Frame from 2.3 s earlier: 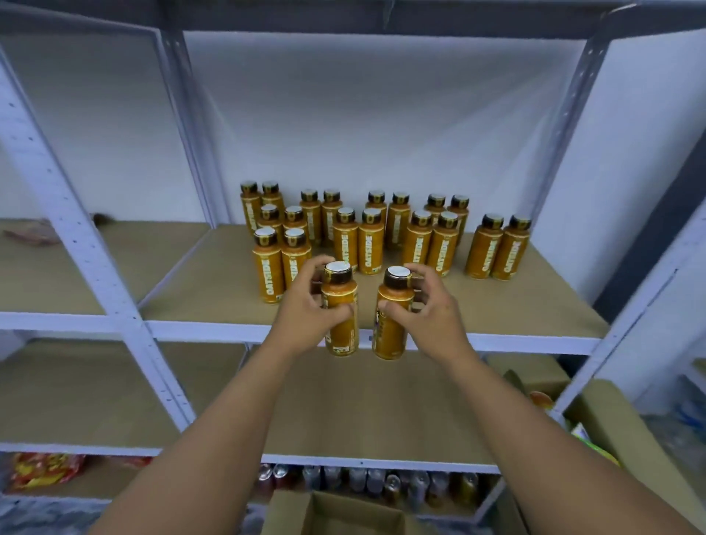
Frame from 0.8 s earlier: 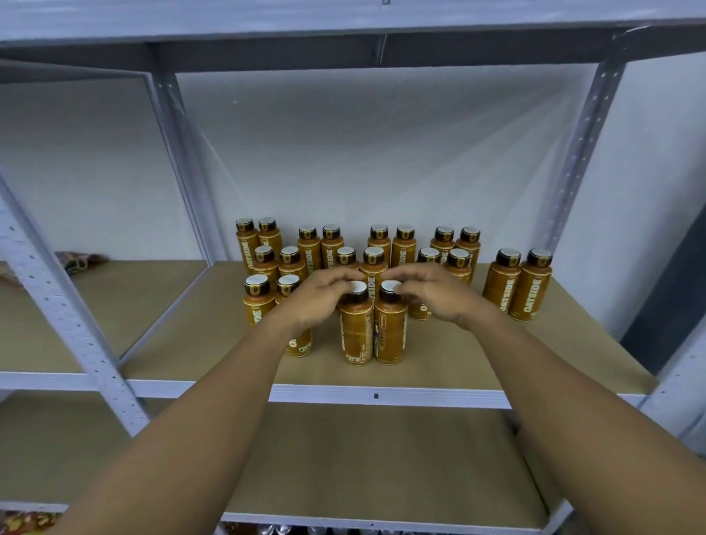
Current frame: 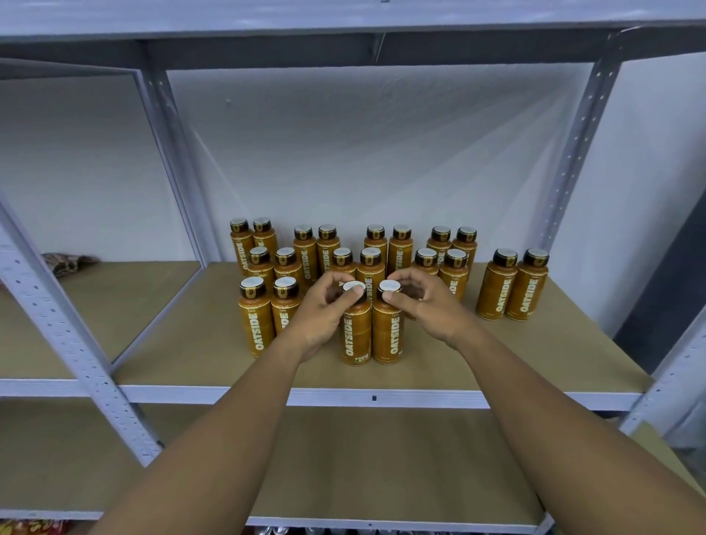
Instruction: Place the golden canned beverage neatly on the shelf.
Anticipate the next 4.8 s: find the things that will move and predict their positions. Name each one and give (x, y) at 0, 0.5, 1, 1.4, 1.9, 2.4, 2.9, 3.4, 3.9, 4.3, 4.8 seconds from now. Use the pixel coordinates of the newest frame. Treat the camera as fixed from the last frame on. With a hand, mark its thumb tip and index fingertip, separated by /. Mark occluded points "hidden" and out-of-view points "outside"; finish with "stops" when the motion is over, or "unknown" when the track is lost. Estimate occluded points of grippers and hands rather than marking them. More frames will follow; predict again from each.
left hand: (362, 285)/(359, 280) (346, 284)/(365, 278) (355, 286)/(361, 279) (354, 285)/(356, 269) (355, 319)/(357, 273) (357, 332)/(343, 273) (352, 398)/(347, 376) (356, 531)/(352, 515) outside outside outside
right hand: (384, 293)/(385, 280) (393, 289)/(379, 275) (388, 290)/(382, 278) (389, 292)/(387, 270) (386, 312)/(381, 274) (387, 330)/(400, 268) (393, 393)/(400, 371) outside/(405, 519) outside outside outside

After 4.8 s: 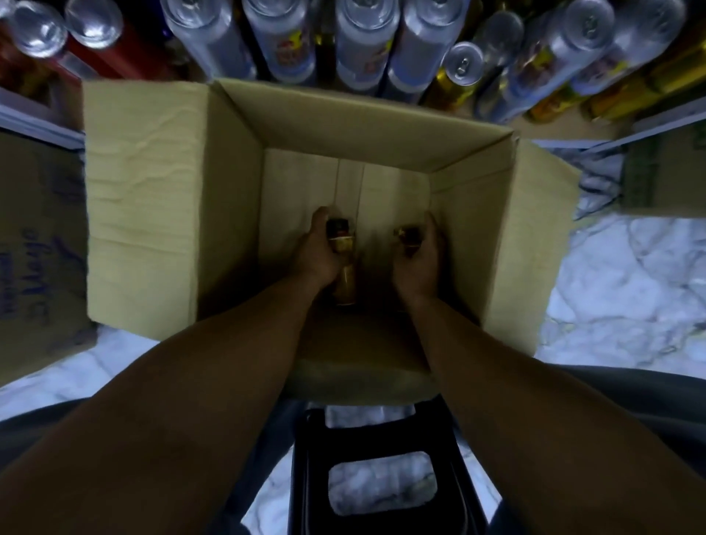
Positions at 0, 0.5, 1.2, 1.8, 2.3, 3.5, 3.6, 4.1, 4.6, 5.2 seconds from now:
golden Oatside bottle: (342, 260) (332, 221) hidden hidden hidden hidden hidden hidden hidden hidden
golden Oatside bottle: (408, 254) (395, 215) hidden hidden hidden hidden hidden hidden hidden hidden
left hand: (357, 255)/(329, 207) (337, 225)/(310, 176) unknown
right hand: (397, 246)/(428, 212) (381, 209)/(411, 176) unknown

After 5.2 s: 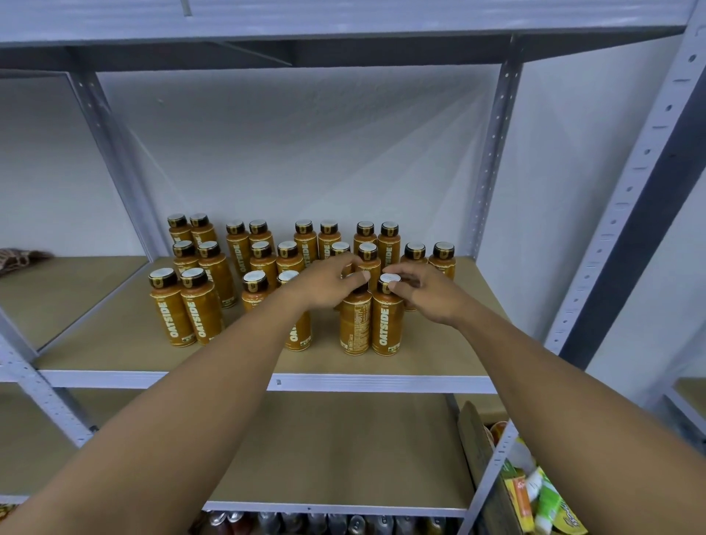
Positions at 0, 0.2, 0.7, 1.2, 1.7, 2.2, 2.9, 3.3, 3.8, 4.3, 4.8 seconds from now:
golden Oatside bottle: (355, 315) (355, 316) (355, 316) (356, 316) (355, 315) (355, 315) (356, 314) (356, 313) (370, 315) (409, 318) (432, 321)
golden Oatside bottle: (387, 315) (387, 316) (387, 316) (387, 316) (386, 315) (387, 314) (387, 315) (387, 314) (403, 316) (442, 320) (465, 322)
left hand: (368, 270)/(366, 259) (360, 279)/(370, 267) (368, 279)/(366, 274) (365, 300)/(369, 267) (364, 298)/(364, 263) (361, 311)/(359, 265) (361, 311)/(356, 265) (358, 305)/(360, 262) (372, 307)/(378, 268) (414, 312)/(418, 273) (439, 315)/(441, 274)
right hand: (387, 281)/(380, 268) (387, 281)/(380, 268) (388, 282)/(379, 269) (388, 281)/(380, 268) (389, 281)/(380, 267) (382, 314)/(390, 272) (381, 312)/(388, 272) (378, 300)/(386, 270) (398, 309)/(402, 276) (441, 310)/(442, 275) (466, 311)/(466, 275)

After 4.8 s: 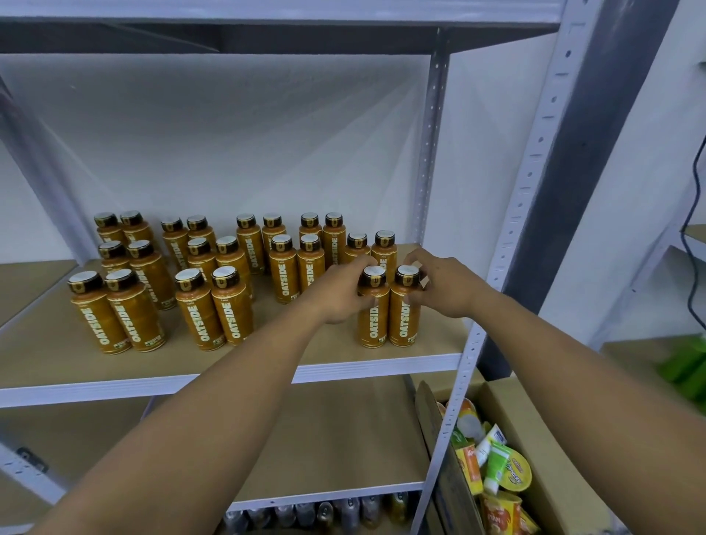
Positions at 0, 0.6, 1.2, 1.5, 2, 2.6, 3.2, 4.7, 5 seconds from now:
golden Oatside bottle: (356, 249) (356, 249) (356, 249) (356, 249) (356, 249) (356, 249) (357, 263) (371, 258) (371, 259)
left hand: (377, 301)/(378, 261) (378, 302)/(379, 261) (384, 300)/(383, 259) (387, 299)/(385, 260) (387, 298)/(385, 261) (384, 257)/(381, 254) (362, 253)/(361, 223) (375, 251)/(376, 224) (374, 252)/(375, 225)
right hand: (403, 296)/(402, 261) (405, 294)/(403, 260) (410, 295)/(408, 259) (410, 294)/(408, 258) (412, 294)/(407, 258) (407, 245)/(406, 245) (385, 248)/(382, 223) (392, 250)/(394, 225) (393, 252)/(394, 227)

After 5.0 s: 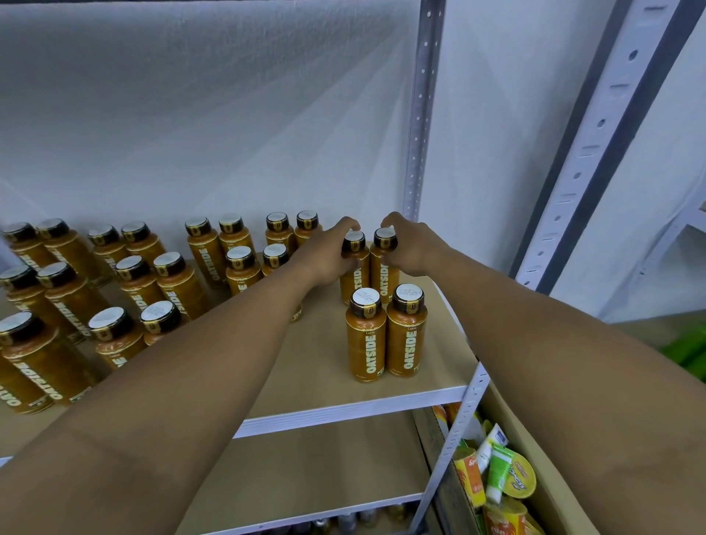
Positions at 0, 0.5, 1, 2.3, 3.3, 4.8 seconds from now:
golden Oatside bottle: (118, 340) (118, 340) (118, 340) (122, 364) (192, 360) (217, 355)
golden Oatside bottle: (163, 322) (163, 322) (163, 322) (175, 354) (244, 348) (264, 346)
left hand: (358, 261)/(357, 226) (353, 249)/(352, 218) (255, 241)/(256, 227) (134, 351)/(128, 296) (204, 348)/(197, 294) (219, 353)/(207, 292)
right hand: (381, 259)/(381, 226) (380, 246)/(383, 207) (298, 230)/(300, 212) (158, 353)/(165, 298) (234, 345)/(239, 291) (252, 341)/(260, 290)

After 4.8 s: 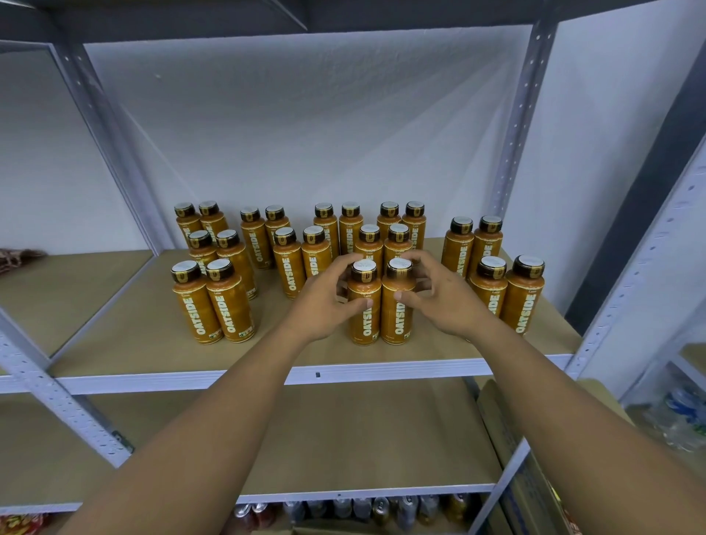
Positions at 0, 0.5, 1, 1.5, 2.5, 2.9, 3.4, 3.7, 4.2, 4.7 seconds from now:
golden Oatside bottle: (196, 302) (196, 302) (196, 302) (196, 302) (182, 302) (210, 305) (226, 308) stops
golden Oatside bottle: (231, 300) (231, 300) (231, 300) (231, 300) (213, 301) (244, 303) (260, 306) stops
left hand: (370, 299)/(360, 252) (373, 301)/(363, 252) (364, 282)/(355, 252) (240, 251)/(242, 253) (198, 296)/(193, 254) (225, 299)/(219, 257) (240, 301)/(232, 259) stops
right hand: (396, 292)/(402, 252) (400, 292)/(403, 255) (391, 260)/(398, 238) (278, 248)/(286, 237) (214, 297)/(221, 257) (248, 296)/(254, 256) (263, 300)/(268, 258) stops

